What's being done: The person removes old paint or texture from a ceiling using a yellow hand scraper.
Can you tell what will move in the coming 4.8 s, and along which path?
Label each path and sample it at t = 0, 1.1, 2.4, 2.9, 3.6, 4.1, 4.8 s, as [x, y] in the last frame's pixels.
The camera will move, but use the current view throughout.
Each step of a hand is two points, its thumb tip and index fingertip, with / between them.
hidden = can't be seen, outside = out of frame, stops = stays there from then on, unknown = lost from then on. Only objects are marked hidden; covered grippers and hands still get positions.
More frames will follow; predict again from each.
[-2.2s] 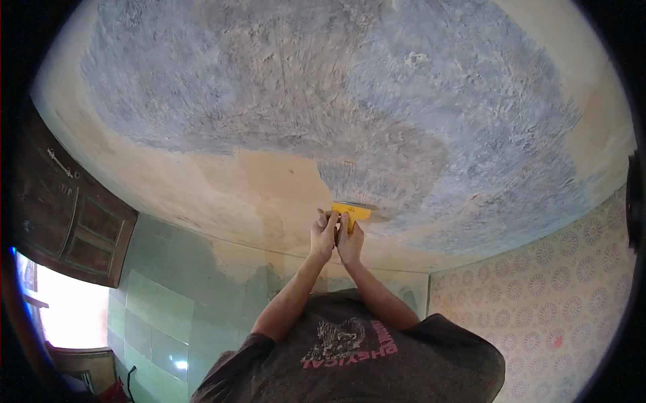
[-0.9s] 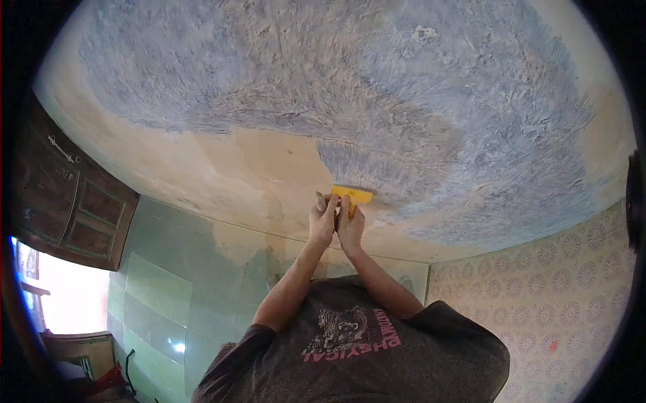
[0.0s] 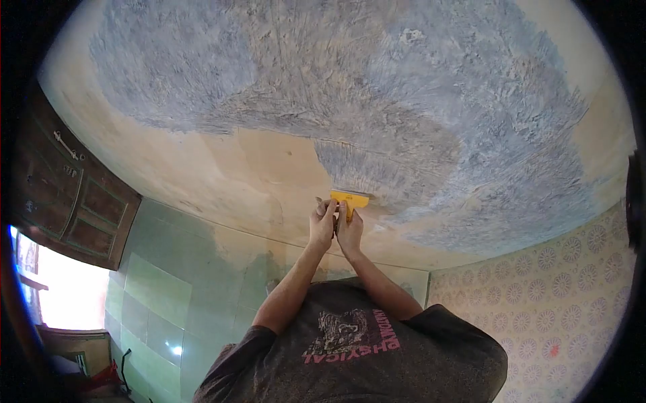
yellow hand scraper: [350, 203] [350, 202] [350, 202] [347, 195] [340, 188] [337, 181] [335, 174]
worn metal putty knife: [322, 208] [322, 206] [324, 202] [319, 196] [310, 194] [306, 185] [304, 177]
left hand: [332, 197]/[338, 201] [333, 199]/[337, 202] [332, 195]/[338, 202] [327, 189]/[333, 196] [321, 185]/[327, 194] [319, 178]/[323, 185] [318, 170]/[322, 178]
right hand: [342, 204]/[337, 207] [342, 203]/[338, 210] [340, 202]/[342, 212] [338, 194]/[338, 203] [333, 183]/[327, 205] [324, 172]/[321, 189] [326, 165]/[319, 181]

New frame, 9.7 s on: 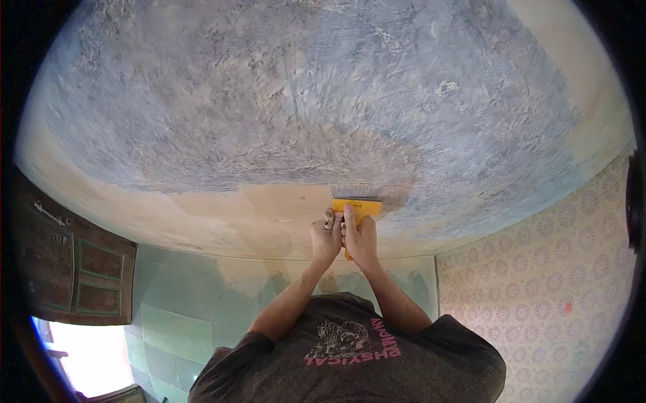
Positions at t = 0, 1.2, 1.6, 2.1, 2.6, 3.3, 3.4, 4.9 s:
worn metal putty knife: [329, 220] [325, 215] [327, 218] [326, 216] [324, 214] stops
left hand: [339, 212]/[338, 220] [337, 209]/[336, 217] [338, 210]/[336, 217] [337, 210]/[337, 216] [337, 206]/[335, 217] [335, 206]/[335, 212] [337, 201]/[338, 212] [332, 206]/[334, 208]

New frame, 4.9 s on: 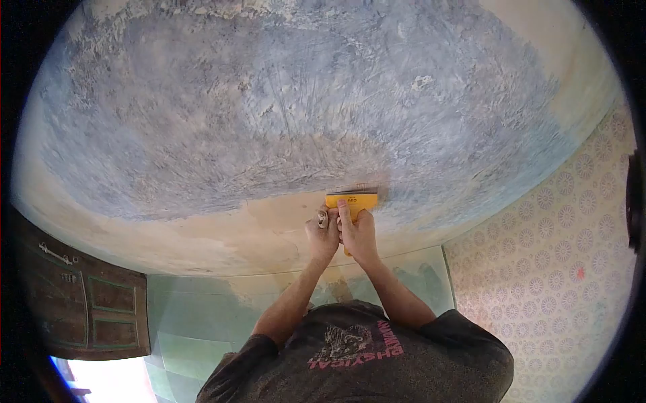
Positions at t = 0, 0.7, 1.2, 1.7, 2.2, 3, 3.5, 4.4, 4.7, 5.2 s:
yellow hand scraper: [352, 206] [356, 207] [357, 205] [357, 205] [355, 202] [352, 205] [358, 206] [363, 204] [362, 223] [365, 275]
worn metal putty knife: [323, 218] [329, 218] [330, 218] [330, 217] [326, 214] [324, 216] [330, 217] [336, 216] [340, 231] [308, 276]
left hand: [332, 210]/[335, 211] [338, 212]/[337, 215] [339, 209]/[338, 215] [339, 208]/[339, 216] [337, 206]/[338, 209] [334, 207]/[334, 214] [338, 211]/[338, 220] [345, 208]/[343, 219] [347, 226]/[345, 232] [318, 274]/[321, 282]
right hand: [340, 201]/[336, 219] [346, 203]/[344, 220] [345, 203]/[343, 222] [346, 201]/[344, 221] [343, 198]/[342, 219] [342, 200]/[339, 221] [347, 204]/[344, 224] [353, 199]/[351, 220] [355, 219]/[349, 236] [358, 271]/[356, 282]

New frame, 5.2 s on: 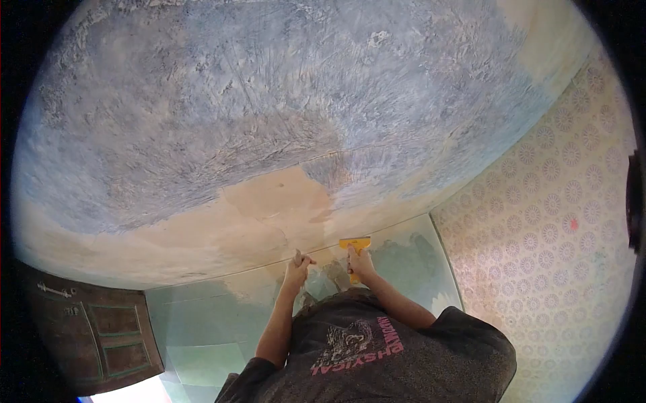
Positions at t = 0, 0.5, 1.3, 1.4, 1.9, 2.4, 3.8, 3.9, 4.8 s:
yellow hand scraper: [355, 249] [340, 278] [341, 256] [342, 248] [426, 115] [480, 29] [492, 20] [489, 26] [499, 21]
worn metal putty knife: [299, 259] [295, 294] [316, 267] [316, 261] [385, 130] [447, 45] [464, 28] [460, 35] [466, 26]
left hand: [308, 255]/[313, 263] [297, 277]/[302, 282] [331, 257]/[329, 267] [332, 252]/[330, 258] [400, 114]/[396, 117] [439, 23]/[459, 7] [451, 15]/[479, 1] [446, 16]/[472, 1] [453, 9]/outside
right hand: [347, 246]/[348, 257] [332, 274]/[335, 288] [337, 261]/[337, 271] [342, 260]/[342, 266] [425, 154]/[437, 119] [474, 64]/[494, 29] [479, 58]/[496, 22] [478, 61]/[495, 24] [495, 56]/[504, 22]

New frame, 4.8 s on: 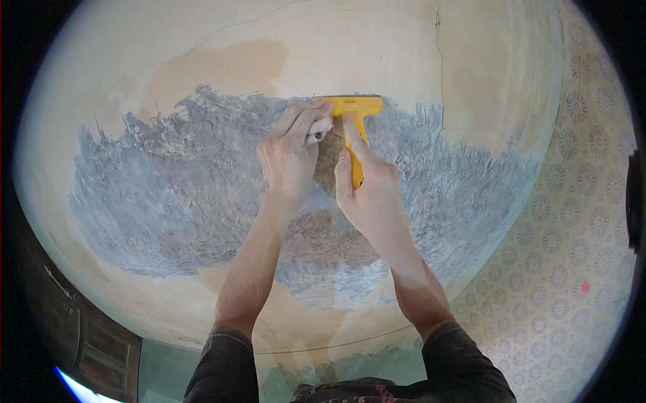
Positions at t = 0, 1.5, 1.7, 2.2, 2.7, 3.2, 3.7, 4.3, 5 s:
yellow hand scraper: [352, 121] [368, 128] [367, 131] [378, 125] [390, 118] [384, 120] [377, 116] [370, 126] [354, 118]
worn metal putty knife: [325, 142] [339, 148] [341, 150] [350, 141] [361, 133] [355, 134] [348, 132] [340, 141] [323, 135]
left hand: [314, 131]/[325, 111] [331, 133]/[343, 115] [330, 133]/[340, 113] [339, 131]/[351, 107] [349, 126]/[360, 101] [348, 125]/[359, 104] [339, 122]/[349, 100] [329, 127]/[339, 107] [311, 130]/[321, 109]
right hand: [339, 162]/[352, 120] [356, 160]/[364, 121] [356, 167]/[364, 129] [365, 162]/[375, 123] [380, 155]/[386, 118] [375, 153]/[389, 115] [365, 156]/[375, 117] [358, 163]/[367, 127] [340, 159]/[350, 121]

